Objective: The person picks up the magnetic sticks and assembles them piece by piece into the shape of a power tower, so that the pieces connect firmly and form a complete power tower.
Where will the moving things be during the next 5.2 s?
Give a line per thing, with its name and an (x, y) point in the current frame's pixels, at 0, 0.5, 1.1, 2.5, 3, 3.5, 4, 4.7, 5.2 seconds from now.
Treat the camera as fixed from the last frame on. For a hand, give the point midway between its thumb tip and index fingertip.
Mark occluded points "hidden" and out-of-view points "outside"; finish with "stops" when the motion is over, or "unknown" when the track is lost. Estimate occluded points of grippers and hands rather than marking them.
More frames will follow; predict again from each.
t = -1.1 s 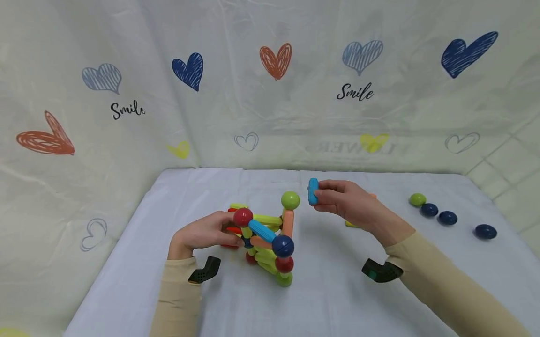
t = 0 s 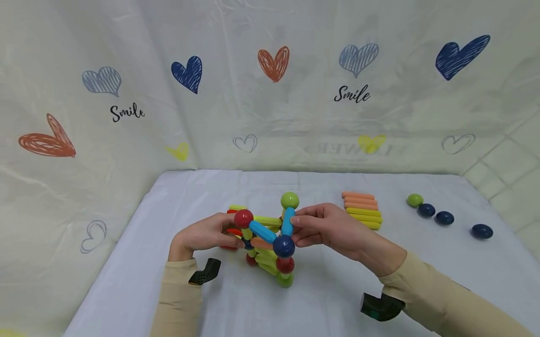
magnetic stick and ball tower: (270, 244) (270, 244) (270, 244) (287, 243) (287, 242) (286, 232) (282, 234) (281, 235) (276, 244)
short blue magnetic stick: (288, 222) (288, 222) (288, 222) (291, 235) (291, 234) (286, 226) (280, 227) (280, 229) (274, 241)
left hand: (256, 240) (256, 239) (255, 240) (267, 206) (273, 243) (267, 225) (270, 236) (279, 238) (270, 254)
right hand: (296, 223) (297, 222) (300, 200) (320, 231) (324, 229) (321, 233) (324, 221) (323, 205) (276, 211)

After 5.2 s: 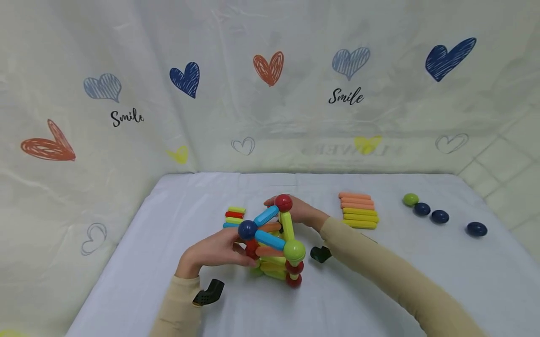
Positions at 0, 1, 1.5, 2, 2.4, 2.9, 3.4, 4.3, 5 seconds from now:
short lime green magnetic stick: (236, 210) (249, 205) (251, 204) (273, 205) (295, 206) (306, 216) (293, 224) stops
right hand: (274, 212) (259, 210) (262, 216) (288, 213) (301, 211) (313, 216) (301, 223) (295, 205) (296, 208)

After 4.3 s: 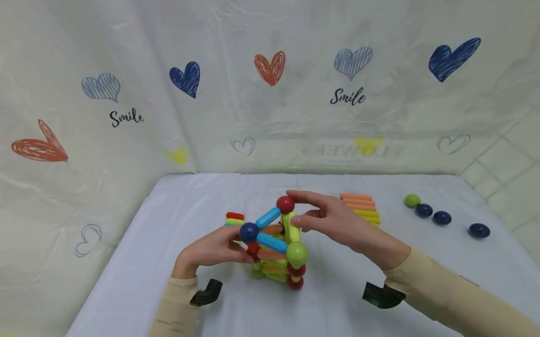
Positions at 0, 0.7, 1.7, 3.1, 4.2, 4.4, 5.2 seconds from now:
magnetic stick and ball tower: (275, 245) (275, 246) (275, 247) (276, 246) (299, 206) stops
short blue magnetic stick: (273, 242) (272, 242) (272, 245) (274, 239) (302, 192) stops
short lime green magnetic stick: (294, 227) (294, 228) (292, 230) (291, 224) (311, 179) stops
left hand: (268, 251) (267, 248) (284, 203) (264, 259) (287, 232) (279, 226) (240, 219)
right hand: (297, 207) (298, 210) (298, 229) (307, 273) (326, 242) (321, 251) (241, 252)

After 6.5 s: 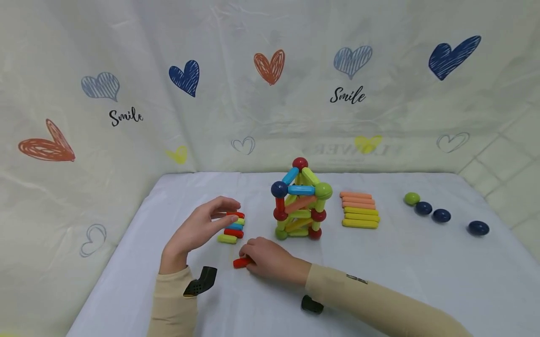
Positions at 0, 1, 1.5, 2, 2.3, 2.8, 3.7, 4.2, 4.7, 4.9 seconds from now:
short blue magnetic stick: (301, 190) (301, 190) (302, 191) (301, 191) (301, 190) (302, 190) (314, 186) (313, 182) stops
short lime green magnetic stick: (310, 177) (311, 177) (311, 177) (310, 177) (310, 177) (310, 176) (307, 172) (299, 170) stops
short red magnetic stick: (241, 262) (330, 175) (330, 176) (328, 175) (328, 175) (329, 173) (329, 159) (319, 153) (316, 150) (316, 149)
left hand: (245, 213) (282, 191) (283, 191) (283, 191) (283, 191) (286, 192) (297, 170) (289, 173) (286, 172) (284, 171)
right hand: (252, 267) (336, 181) (335, 181) (333, 181) (334, 181) (335, 179) (341, 197) (325, 193) (325, 264) (289, 259)

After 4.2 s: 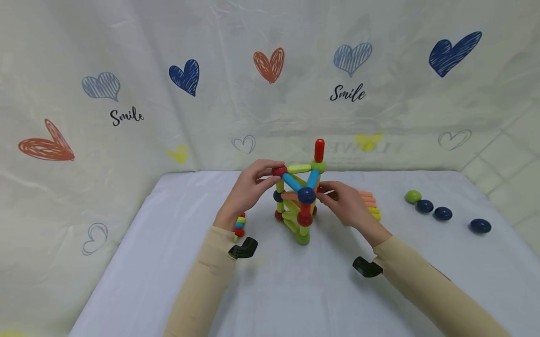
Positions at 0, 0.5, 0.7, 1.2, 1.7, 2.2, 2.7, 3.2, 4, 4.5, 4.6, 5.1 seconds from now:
short blue magnetic stick: (313, 181) (313, 176) (312, 176) (313, 177) (312, 177) (313, 177) (312, 177) hidden hidden (310, 169) stops
short red magnetic stick: (319, 151) (316, 148) (316, 147) (316, 148) (316, 148) (316, 149) (316, 148) (316, 148) (316, 148) (307, 142) stops
short lime green magnetic stick: hidden hidden hidden hidden hidden (271, 270) (325, 191) (315, 178) (312, 179) (320, 169) stops
right hand: (325, 192) (326, 262) (289, 257) (238, 243) (237, 247) (279, 270) (329, 198) (322, 182) (317, 191) (330, 182) (334, 186) (292, 244)

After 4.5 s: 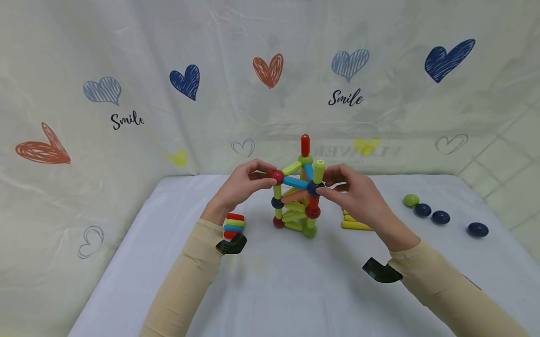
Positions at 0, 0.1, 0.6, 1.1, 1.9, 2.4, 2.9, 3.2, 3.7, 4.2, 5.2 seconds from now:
short red magnetic stick: (305, 145) (305, 145) (305, 145) (304, 145) (304, 145) (304, 145) (292, 143) stops
short lime green magnetic stick: (319, 171) (319, 171) (319, 171) (320, 171) (319, 172) (320, 171) (328, 156) stops
short red magnetic stick: (230, 235) (230, 235) (230, 235) (230, 235) (261, 245) (282, 252) (312, 222) (311, 194) (296, 170) (292, 169) (292, 169)
left hand: (282, 176) (282, 176) (282, 176) (282, 176) (283, 182) (283, 182) (292, 192) (294, 194) (298, 198) stops
right hand: (329, 185) (333, 189) (291, 247) (242, 244) (241, 247) (288, 255) (319, 226) (317, 197) (303, 172) stops

